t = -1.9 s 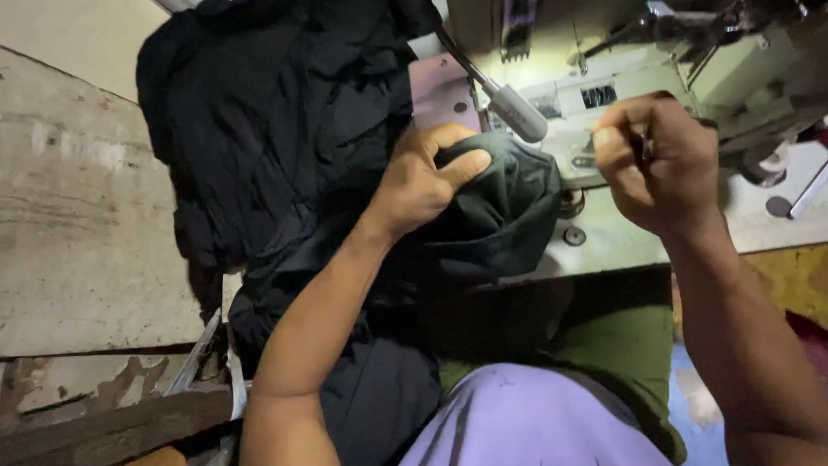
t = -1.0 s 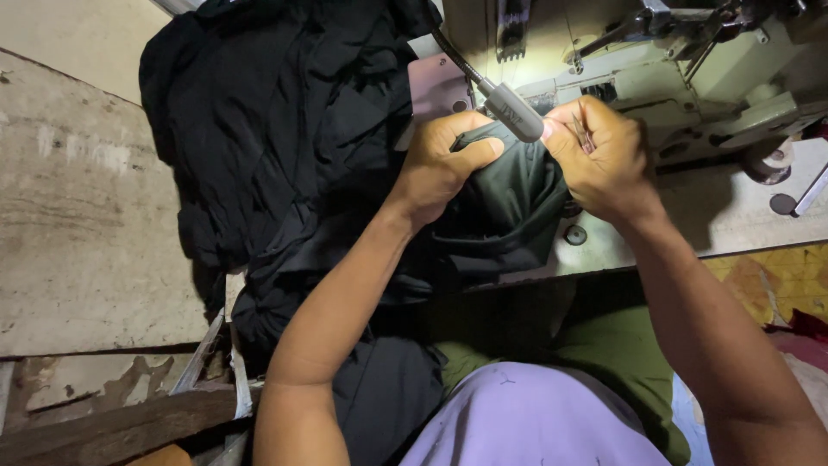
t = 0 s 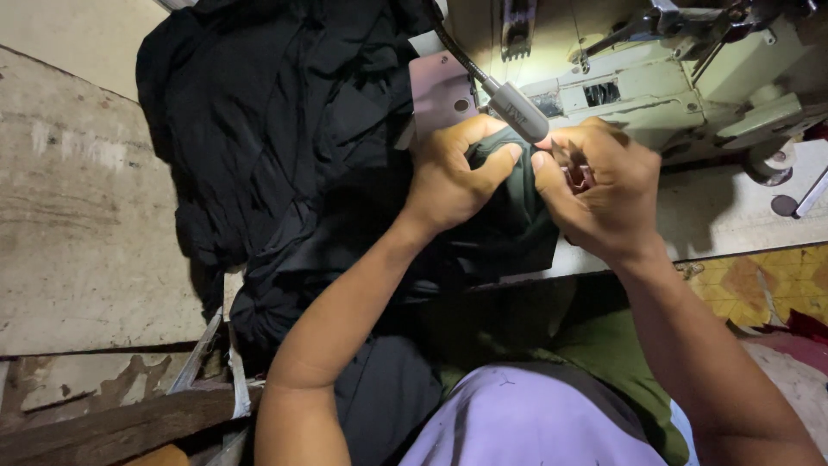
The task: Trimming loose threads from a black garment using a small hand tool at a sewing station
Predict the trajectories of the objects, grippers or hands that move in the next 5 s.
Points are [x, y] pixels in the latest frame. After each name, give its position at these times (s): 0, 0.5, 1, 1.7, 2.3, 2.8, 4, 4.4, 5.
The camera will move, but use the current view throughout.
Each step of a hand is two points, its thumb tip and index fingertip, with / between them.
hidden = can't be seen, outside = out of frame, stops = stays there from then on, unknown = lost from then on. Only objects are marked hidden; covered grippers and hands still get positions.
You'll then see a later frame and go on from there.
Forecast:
pink-handled thread snips: [574, 170] [562, 162] [573, 171] [577, 165] [623, 139] [573, 166] [602, 135] [585, 160] [583, 167]
left hand: [512, 147]/[516, 141] [521, 157]/[520, 149] [514, 155]/[499, 166] [519, 157]/[514, 160] [510, 150]/[503, 157] [519, 155]/[515, 149] [530, 135]/[525, 143] [529, 138]/[525, 146] [523, 144]/[522, 150]
right hand: [533, 153]/[541, 144] [549, 139]/[545, 148] [545, 154]/[548, 127] [541, 148]/[543, 138] [587, 121]/[584, 130] [537, 140]/[542, 146] [549, 137]/[557, 133] [537, 139]/[545, 129] [548, 144]/[552, 144]

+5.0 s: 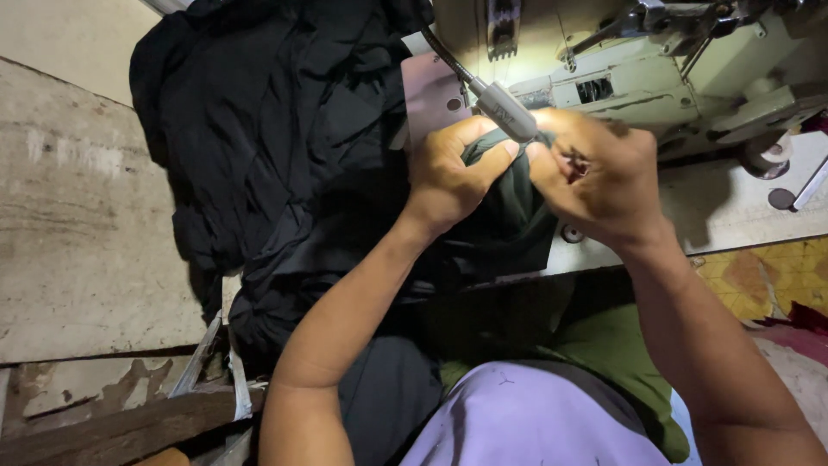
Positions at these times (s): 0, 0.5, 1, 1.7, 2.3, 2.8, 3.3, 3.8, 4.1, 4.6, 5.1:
black garment: [489, 225] [490, 231] [488, 226] [493, 225] [499, 246] [502, 244] [506, 248] [506, 237] [513, 236] stops
pink-handled thread snips: [574, 166] [577, 160] [579, 152] [577, 157] [582, 184] [630, 168] [628, 154] [618, 160] [610, 167] [618, 163] [632, 160]
left hand: [514, 144]/[513, 149] [513, 148]/[506, 157] [512, 147]/[504, 158] [530, 142]/[530, 156] [518, 171]/[518, 168] [496, 191]/[504, 197] [506, 190]/[507, 184] [498, 134]/[501, 164] [506, 143]/[492, 158] [532, 140]/[517, 159] [544, 167]/[514, 148]
right hand: [539, 143]/[542, 143] [544, 156]/[535, 160] [529, 157]/[529, 138] [529, 158]/[534, 138] [546, 177]/[546, 176] [582, 162]/[581, 144] [573, 141]/[572, 128] [573, 136]/[570, 125] [558, 153]/[560, 137] [568, 147]/[569, 134] [579, 138]/[583, 127]

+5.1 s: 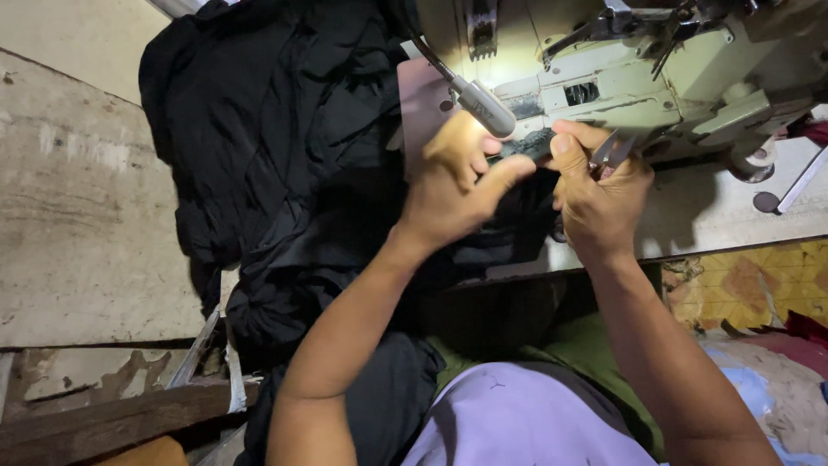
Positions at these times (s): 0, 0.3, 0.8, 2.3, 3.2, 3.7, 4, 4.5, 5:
black garment: [502, 228] [494, 219] [497, 221] [494, 233] [490, 239] [490, 230] [498, 226] [488, 217] [476, 234]
pink-handled thread snips: [608, 155] [623, 151] [623, 156] [561, 159] [540, 164] [576, 168] [610, 169] [593, 166] [557, 181]
left hand: [524, 161]/[496, 143] [476, 125]/[481, 131] [496, 133]/[499, 152] [502, 182]/[501, 191] [504, 187]/[500, 198] [493, 170]/[498, 181] [460, 157]/[471, 175] [429, 154]/[438, 169] [503, 159]/[504, 147]
right hand: [558, 134]/[562, 124] [574, 132]/[572, 123] [574, 137]/[576, 126] [546, 182]/[556, 148] [532, 167]/[553, 151] [539, 195]/[561, 146] [572, 172]/[587, 138] [571, 143]/[564, 135] [534, 147]/[526, 150]

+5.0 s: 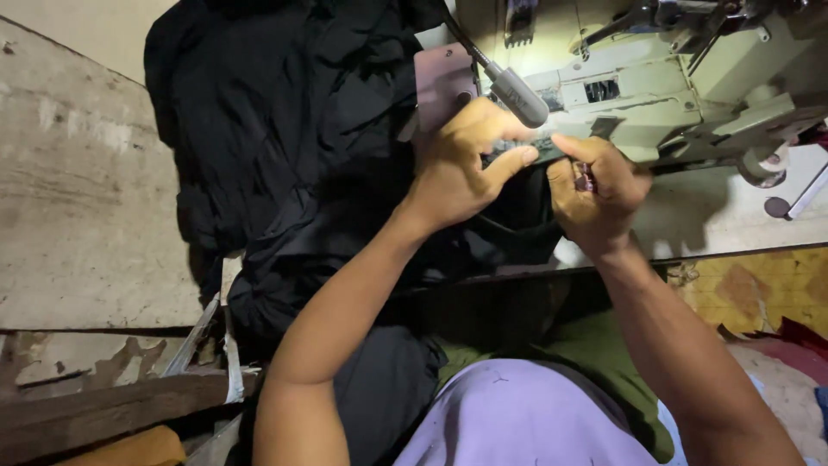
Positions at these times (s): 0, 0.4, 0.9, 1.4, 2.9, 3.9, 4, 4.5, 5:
black garment: [498, 227] [499, 217] [501, 217] [498, 216] [513, 208] [513, 207] [513, 207] [502, 214] [503, 219]
pink-handled thread snips: [583, 176] [606, 165] [614, 164] [626, 162] [609, 109] [610, 107] [614, 105] [570, 150] [565, 150]
left hand: [531, 151]/[533, 139] [504, 125]/[510, 143] [481, 119]/[486, 130] [381, 113]/[376, 124] [541, 134]/[536, 118] [513, 129]/[510, 128] [521, 144]/[516, 127] [524, 146]/[514, 117] [528, 146]/[517, 118]
right hand: [561, 141]/[554, 143] [575, 134]/[579, 128] [586, 135]/[584, 132] [603, 138]/[603, 143] [567, 126]/[564, 124] [578, 125]/[578, 136] [579, 121]/[578, 134] [558, 149]/[564, 181] [561, 151]/[557, 175]

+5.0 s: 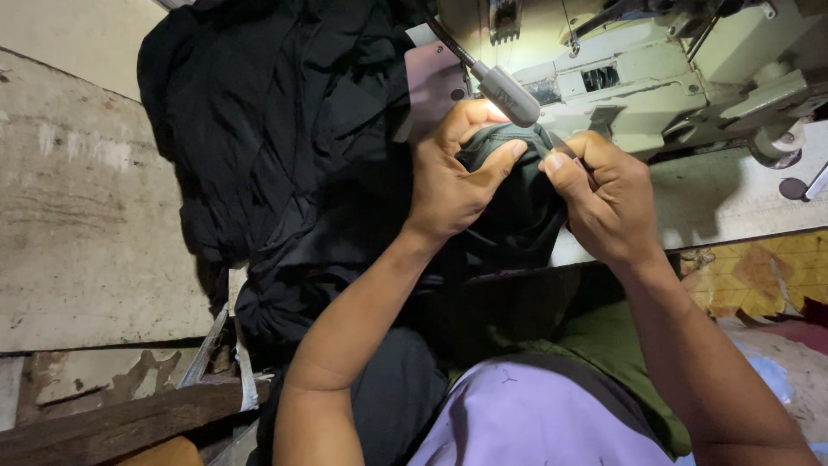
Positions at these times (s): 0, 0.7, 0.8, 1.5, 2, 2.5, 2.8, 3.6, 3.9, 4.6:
pink-handled thread snips: [559, 148] [576, 163] [572, 160] [614, 149] [580, 150] [561, 157] [561, 154] [576, 147] [570, 144] [593, 139]
left hand: [520, 145]/[507, 117] [523, 149]/[510, 139] [524, 151]/[509, 135] [524, 152]/[510, 134] [517, 143]/[501, 125] [510, 138]/[497, 115] [508, 141]/[498, 119] [515, 143]/[505, 125] [520, 152]/[505, 129] [508, 144]/[496, 122]
right hand: [555, 149]/[552, 173] [559, 146]/[547, 134] [555, 150]/[549, 143] [581, 129]/[580, 145] [548, 151]/[547, 135] [534, 157]/[543, 148] [531, 156]/[543, 145] [543, 140]/[540, 124] [553, 132]/[572, 154] [561, 132]/[546, 126]

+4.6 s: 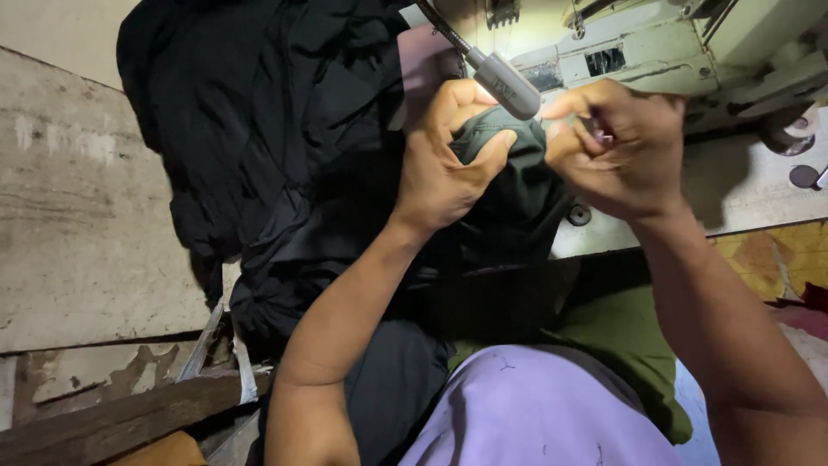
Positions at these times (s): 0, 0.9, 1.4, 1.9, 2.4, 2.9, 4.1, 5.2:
black garment: [498, 210] [498, 218] [489, 201] [489, 208] [492, 219] [497, 214] [498, 208] [481, 213]
pink-handled thread snips: [599, 129] [581, 132] [563, 107] [576, 129] [574, 133] [597, 116] [570, 109] [547, 145]
left hand: [507, 135]/[494, 112] [509, 146]/[495, 110] [475, 118]/[460, 87] [490, 117]/[474, 96] [507, 139]/[489, 112] [501, 129]/[490, 115] [498, 131]/[489, 110] [496, 128]/[481, 115]
right hand: [565, 121]/[548, 115] [563, 125]/[553, 131] [510, 118]/[560, 133] [533, 117]/[533, 113] [541, 119]/[538, 139] [543, 118]/[539, 86] [535, 106]/[540, 90] [509, 143]/[533, 158]

